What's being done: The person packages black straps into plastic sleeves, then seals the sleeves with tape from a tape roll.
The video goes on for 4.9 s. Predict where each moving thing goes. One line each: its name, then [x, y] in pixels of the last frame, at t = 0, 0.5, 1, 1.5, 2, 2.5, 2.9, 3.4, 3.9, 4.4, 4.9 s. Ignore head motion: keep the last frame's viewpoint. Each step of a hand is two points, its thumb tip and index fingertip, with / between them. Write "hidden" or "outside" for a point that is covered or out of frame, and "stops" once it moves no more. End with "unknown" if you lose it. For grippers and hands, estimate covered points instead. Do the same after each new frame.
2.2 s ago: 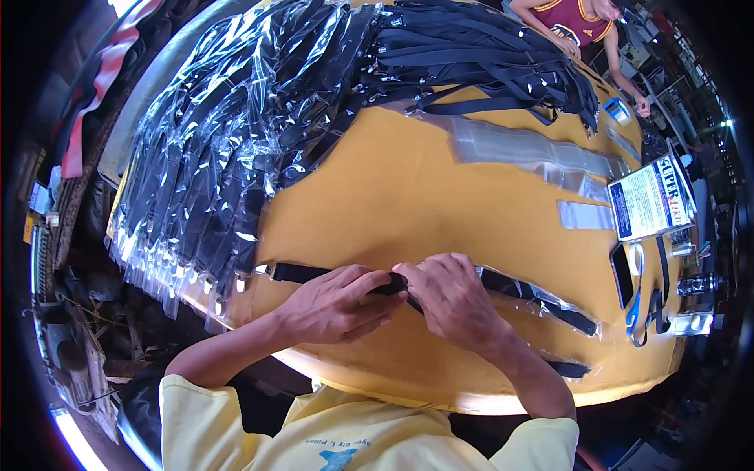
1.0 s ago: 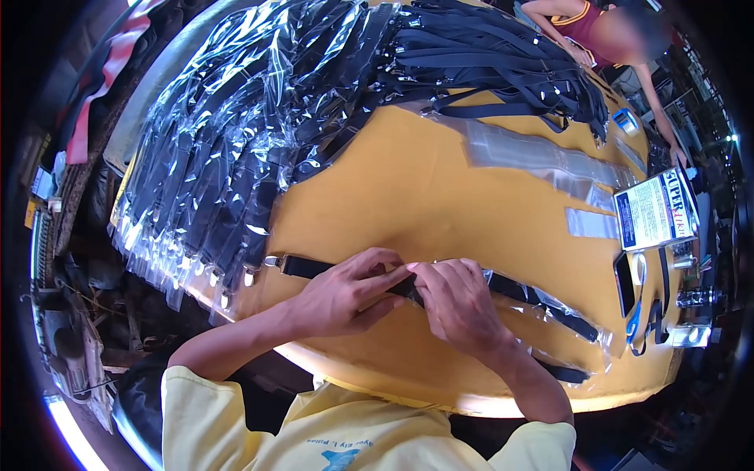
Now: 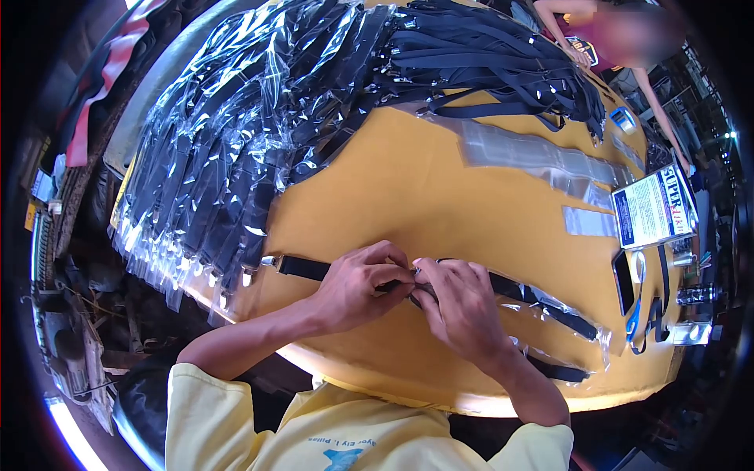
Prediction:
black Y-shaped suspender strap in clear plastic sleeves: [412, 280] [409, 279] [414, 281] [413, 282] [413, 281] [413, 279] [409, 279] [409, 280] [407, 282] [401, 283] [397, 283]
left hand: [403, 288]/[411, 280] [399, 289]/[408, 277] [401, 289]/[410, 283] [400, 290]/[408, 282] [401, 290]/[414, 274] [398, 287]/[408, 280] [397, 289]/[405, 280] [397, 289]/[399, 280] [390, 301]/[395, 289] [376, 306]/[393, 285] [372, 305]/[386, 283]
right hand: [422, 294]/[420, 255] [420, 291]/[409, 259] [425, 291]/[417, 263] [424, 291]/[413, 251] [419, 288]/[413, 248] [425, 287]/[417, 248] [420, 290]/[409, 256] [418, 295]/[407, 273] [415, 294]/[402, 268] [416, 285]/[386, 238] [420, 292]/[386, 238]

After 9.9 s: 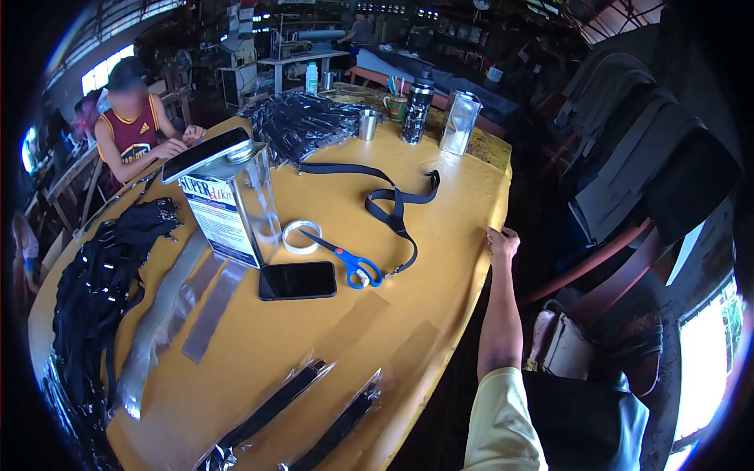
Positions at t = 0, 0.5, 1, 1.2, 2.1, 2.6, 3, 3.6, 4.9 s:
black Y-shaped suspender strap in clear plastic sleeves: [222, 457] [222, 457] [222, 457] [222, 457] outside stops

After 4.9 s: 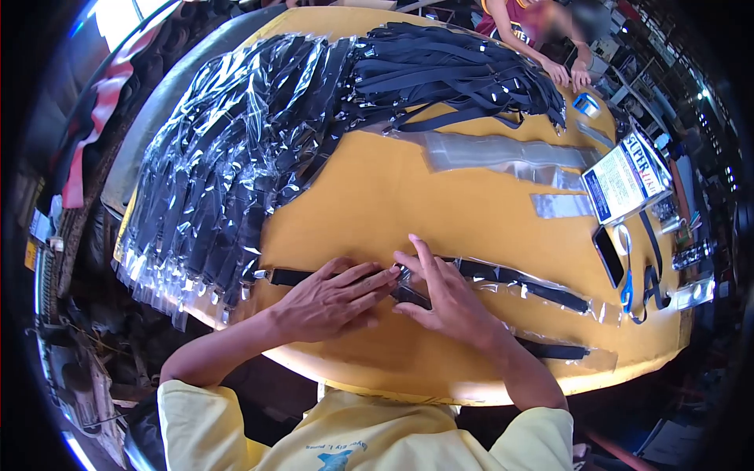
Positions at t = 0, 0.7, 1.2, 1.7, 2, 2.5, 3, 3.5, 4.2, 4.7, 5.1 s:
black Y-shaped suspender strap in clear plastic sleeves: [398, 280] [396, 276] [416, 260] [374, 263] [406, 294] [412, 286] stops
left hand: [369, 318]/[392, 283] [369, 298]/[392, 274] [365, 264]/[383, 253] [360, 250]/[367, 251] [385, 286]/[372, 283] [356, 262]/[358, 245] [393, 323]/[415, 300] [400, 331]/[415, 293] [399, 330]/[412, 296] [399, 330]/[412, 298] [396, 318]/[414, 292]
right hand: [399, 312]/[412, 236] [417, 317]/[414, 254] [511, 298]/[505, 260] [581, 313]/[580, 302] [596, 328]/[594, 325] [591, 311]/[594, 296] [435, 301]/[423, 272] [428, 301]/[419, 259] [423, 293]/[421, 246] [429, 296]/[420, 252] [426, 297]/[423, 258]

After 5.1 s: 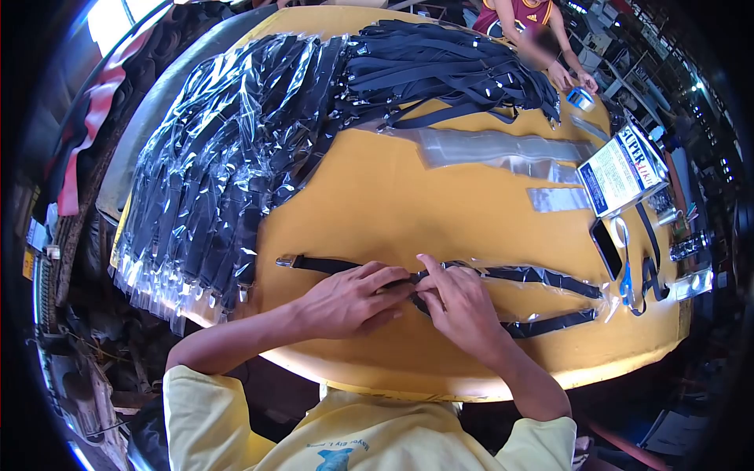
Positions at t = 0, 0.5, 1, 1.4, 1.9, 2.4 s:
left hand: [395, 317]/[413, 289] [386, 322]/[412, 292] [384, 322]/[403, 295] [387, 320]/[401, 292] [387, 326]/[409, 295] [385, 331]/[412, 295]
right hand: [425, 294]/[421, 255] [428, 288]/[425, 243] [427, 285]/[400, 244] [420, 286]/[423, 239] [420, 293]/[430, 244] [424, 291]/[439, 240]

